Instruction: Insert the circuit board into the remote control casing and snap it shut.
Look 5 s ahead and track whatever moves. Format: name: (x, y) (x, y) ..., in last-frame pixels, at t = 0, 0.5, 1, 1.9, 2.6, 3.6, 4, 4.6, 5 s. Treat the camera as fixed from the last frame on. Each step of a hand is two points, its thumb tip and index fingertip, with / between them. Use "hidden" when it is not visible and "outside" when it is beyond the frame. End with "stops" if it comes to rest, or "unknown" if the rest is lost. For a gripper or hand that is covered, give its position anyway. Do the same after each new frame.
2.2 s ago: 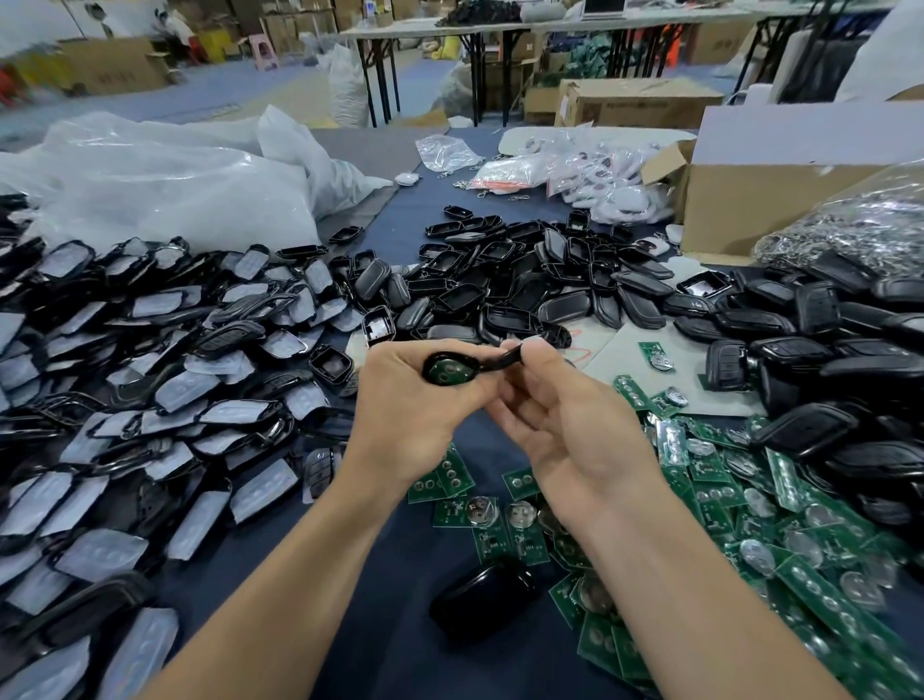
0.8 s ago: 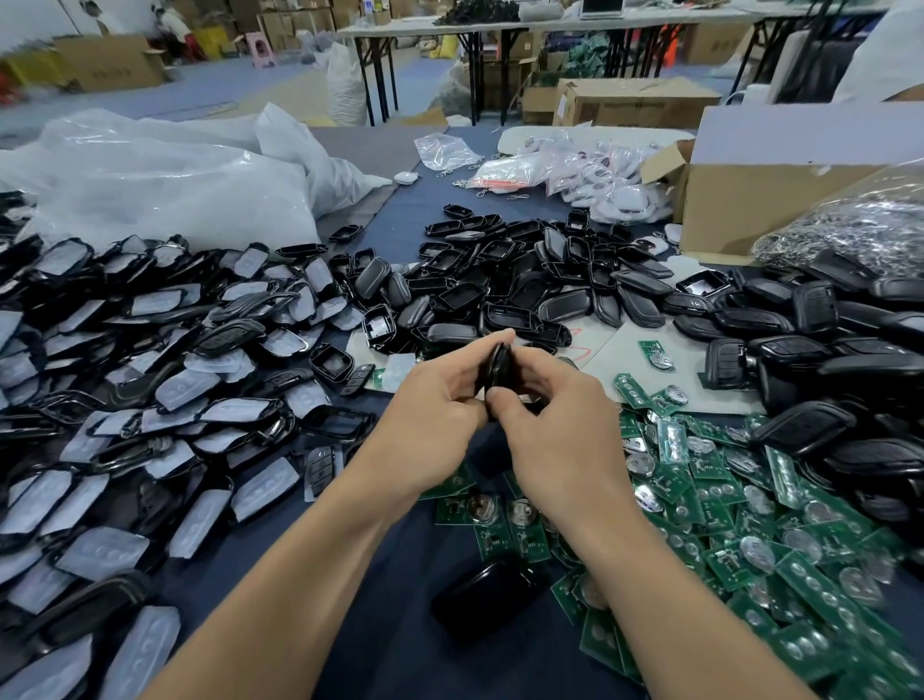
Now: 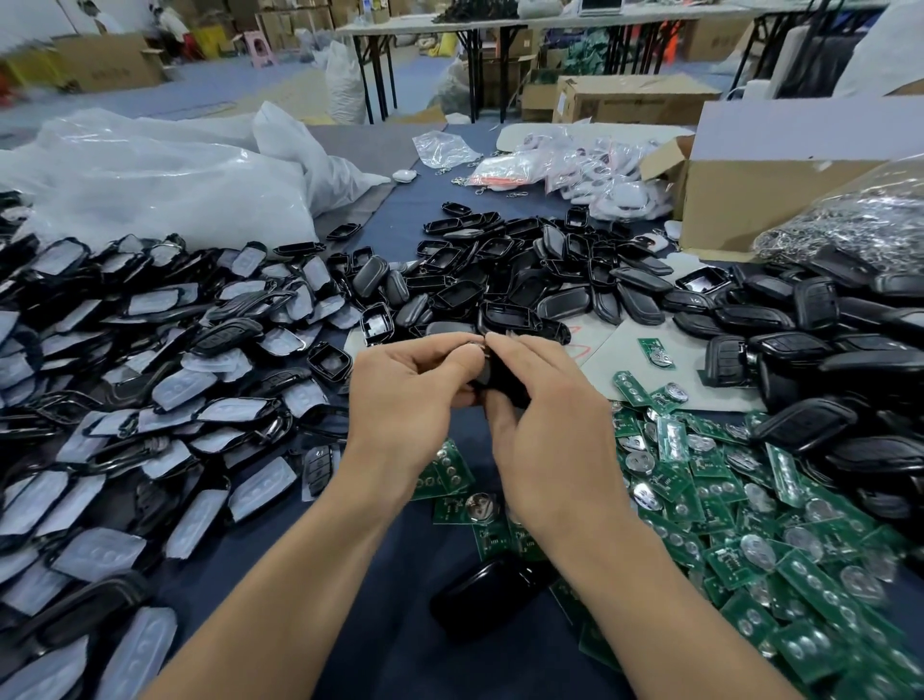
black remote casing with green circuit board: (494, 371) (501, 372) (495, 366) (503, 360) (493, 385) (568, 321) hidden hidden hidden
black remote cover with grey button pad: (502, 371) (506, 365) (498, 358) (503, 354) (497, 384) (571, 318) hidden hidden hidden
black remote casing half: hidden hidden hidden hidden hidden (519, 358) (519, 358) (502, 375) (455, 362)
left hand: (476, 349)/(500, 336) (483, 348)/(499, 338) (492, 359)/(494, 339) (505, 369)/(501, 335) (495, 354)/(505, 333) (384, 314)/(449, 325) (417, 323)/(457, 339) (515, 398)/(523, 326) (445, 347)/(469, 338)
right hand: (495, 390)/(481, 335) (506, 372)/(500, 341) (501, 373)/(508, 347) (506, 380)/(516, 339) (493, 396)/(490, 364) (566, 338)/(555, 329) (562, 351)/(544, 329) (530, 354)/(506, 351) (525, 440)/(528, 433)

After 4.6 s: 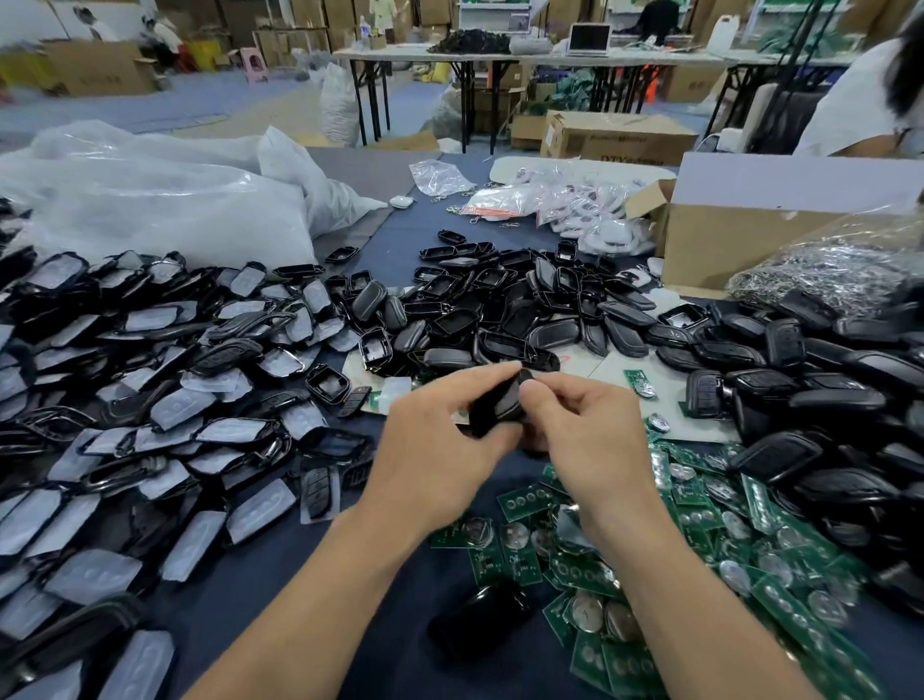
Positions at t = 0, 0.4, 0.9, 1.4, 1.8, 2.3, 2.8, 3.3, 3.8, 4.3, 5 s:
black remote casing half: (498, 403) (453, 388) (468, 405) (498, 394) (501, 395) (514, 393) (507, 382) (494, 422) (519, 414) (499, 396) (501, 409)
green circuit board: hidden hidden hidden (524, 439) (543, 393) (533, 413) (534, 389) (541, 386) (556, 399) (536, 404) (516, 423)
left hand: (510, 425)/(520, 357) (444, 374)/(468, 366) (467, 392)/(479, 382) (489, 412)/(482, 378) (487, 404)/(492, 387) (496, 404)/(503, 384) (492, 412)/(486, 372) (478, 395)/(500, 390) (503, 394)/(506, 382) (482, 396)/(493, 377) (490, 449)/(485, 382)
right hand: (526, 384)/(504, 380) (519, 466)/(521, 459) (538, 442)/(549, 446) (518, 444)/(508, 447) (538, 399)/(534, 411) (512, 421)/(540, 423) (547, 384)/(541, 382) (549, 376)/(550, 372) (525, 413)/(533, 396) (537, 422)/(551, 398) (525, 429)/(531, 411)

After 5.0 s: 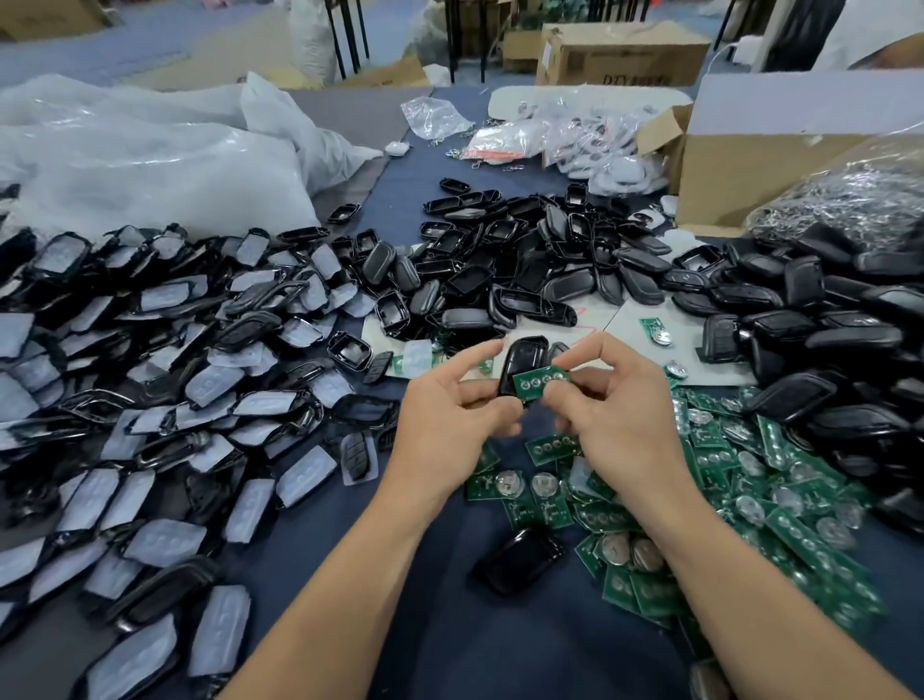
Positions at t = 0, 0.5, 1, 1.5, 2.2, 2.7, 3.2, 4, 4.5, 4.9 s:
black remote casing half: (523, 368) (528, 379) (528, 382) (534, 374) (542, 377) (525, 380) (216, 321) (206, 333) (445, 364) (474, 372)
green circuit board: (540, 382) (540, 391) (537, 386) (544, 381) (549, 376) (527, 384) (210, 318) (206, 333) (357, 355) (475, 372)
black remote cover with grey button pad: (305, 475) (305, 475) (305, 475) (305, 475) (305, 475) (305, 475) (305, 475) (306, 488) (493, 397) (522, 390)
left hand: (514, 407)/(505, 343) (525, 417)/(520, 382) (528, 419)/(525, 383) (529, 413)/(541, 382) (535, 395)/(543, 381) (522, 399)/(531, 389) (243, 322)/(213, 313) (223, 334)/(204, 315) (458, 382)/(467, 364) (503, 392)/(509, 380)
right hand: (548, 387)/(554, 371) (543, 384)/(540, 367) (545, 375)/(543, 362) (552, 374)/(549, 354) (547, 377)/(545, 341) (526, 392)/(523, 379) (336, 416)/(355, 415) (304, 470)/(314, 448) (498, 401)/(507, 380) (521, 393)/(533, 373)

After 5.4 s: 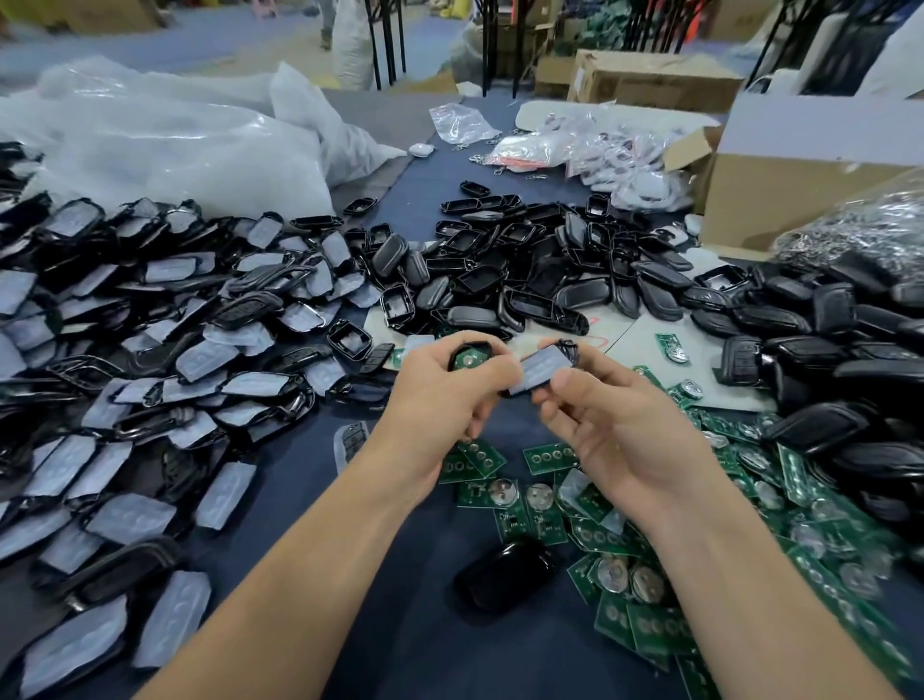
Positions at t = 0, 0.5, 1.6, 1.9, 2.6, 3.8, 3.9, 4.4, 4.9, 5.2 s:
black remote casing half: (469, 358) (453, 352) (465, 364) (465, 367) (501, 364) (515, 378) (514, 379) (517, 374) (534, 363) (547, 374)
green circuit board: (469, 359) (452, 354) (465, 364) (465, 351) (505, 354) hidden hidden hidden hidden hidden
black remote cover with grey button pad: (539, 368) (537, 357) (550, 387) (541, 372) (525, 374) (525, 378) (524, 379) (527, 376) (541, 356) (554, 368)
left hand: (516, 367)/(516, 366) (508, 367)/(509, 359) (520, 389)/(507, 385) (514, 336)/(538, 349) (500, 362)/(533, 330) (523, 409)/(532, 345) (525, 406)/(532, 348) (509, 376)/(540, 350) (518, 356)/(534, 327) (524, 365)/(548, 335)
right hand: (547, 384)/(539, 358) (554, 367)/(564, 346) (532, 412)/(533, 354) (527, 400)/(542, 351) (514, 403)/(529, 355) (510, 410)/(526, 373) (507, 411)/(522, 375) (511, 400)/(519, 353) (549, 365)/(549, 336) (537, 375)/(537, 348)

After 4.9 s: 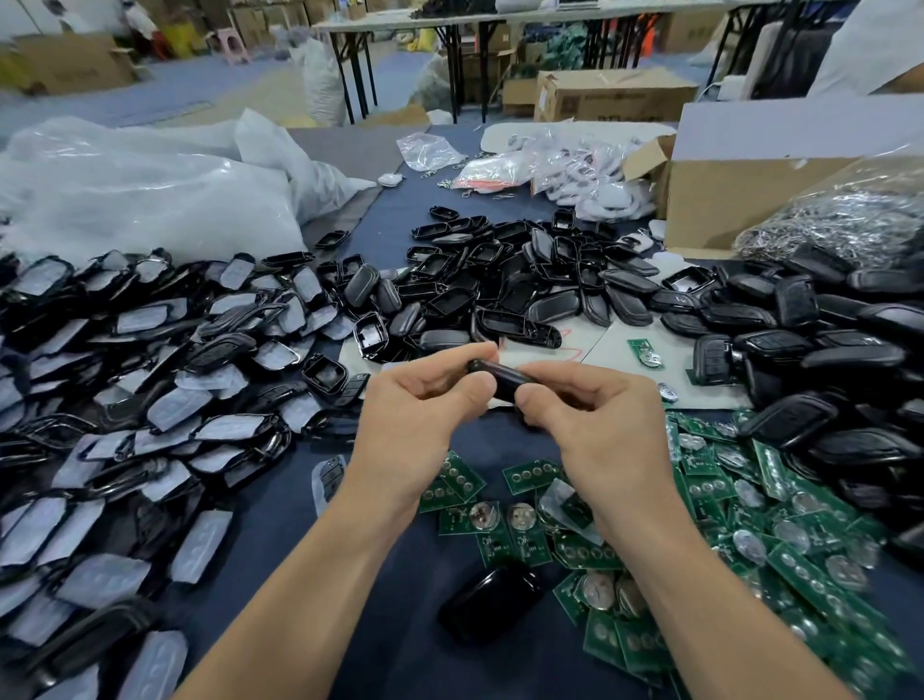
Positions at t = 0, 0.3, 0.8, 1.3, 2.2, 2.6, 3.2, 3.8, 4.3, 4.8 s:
black remote casing half: (502, 382) (515, 393) (506, 383) (483, 394) (483, 406) hidden hidden hidden hidden hidden
black remote cover with grey button pad: (505, 377) (518, 388) (507, 380) (488, 394) (487, 406) hidden hidden hidden hidden hidden
black remote casing half: hidden hidden hidden (538, 382) (538, 382) (538, 382) (511, 365) (471, 387) stops
left hand: (488, 377)/(499, 347) (494, 386)/(511, 355) (506, 373)/(520, 346) (480, 357)/(509, 355) (487, 358)/(502, 353) (469, 356)/(477, 340) (491, 395)/(503, 324) (460, 376)/(470, 364) (442, 374)/(464, 356) (446, 374)/(465, 357)
right hand: (517, 383)/(513, 356) (506, 395)/(501, 369) (506, 387)/(503, 370) (484, 406)/(475, 385) (489, 418)/(475, 394) (591, 364)/(597, 314) (502, 392)/(497, 344) (571, 399)/(571, 386) (547, 394)/(574, 418) (540, 424)/(550, 426)

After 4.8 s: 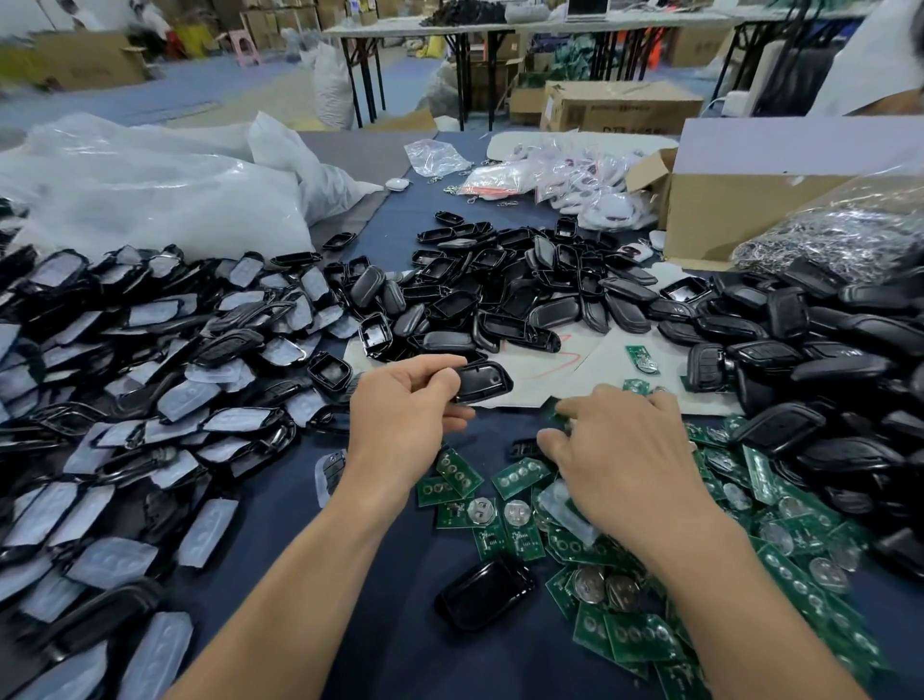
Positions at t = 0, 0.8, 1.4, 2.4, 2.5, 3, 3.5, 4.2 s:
black remote casing half: (474, 381) (483, 378) (494, 390) (497, 383) (497, 387) (496, 388) (492, 371) (288, 342)
green circuit board: hidden (541, 395) (528, 393) (506, 389) (507, 391) (501, 393) (504, 377) (331, 340)
left hand: (447, 373)/(466, 357) (468, 402)/(479, 352) (487, 411)/(498, 364) (495, 399)/(499, 365) (495, 402)/(499, 368) (491, 407)/(498, 371) (491, 396)/(500, 379) (339, 349)/(346, 343)
right hand: (537, 424)/(546, 427) (537, 409)/(524, 400) (544, 389)/(546, 381) (522, 379)/(534, 391) (518, 382)/(532, 395) (517, 379)/(531, 388) (512, 401)/(505, 351) (412, 399)/(381, 384)

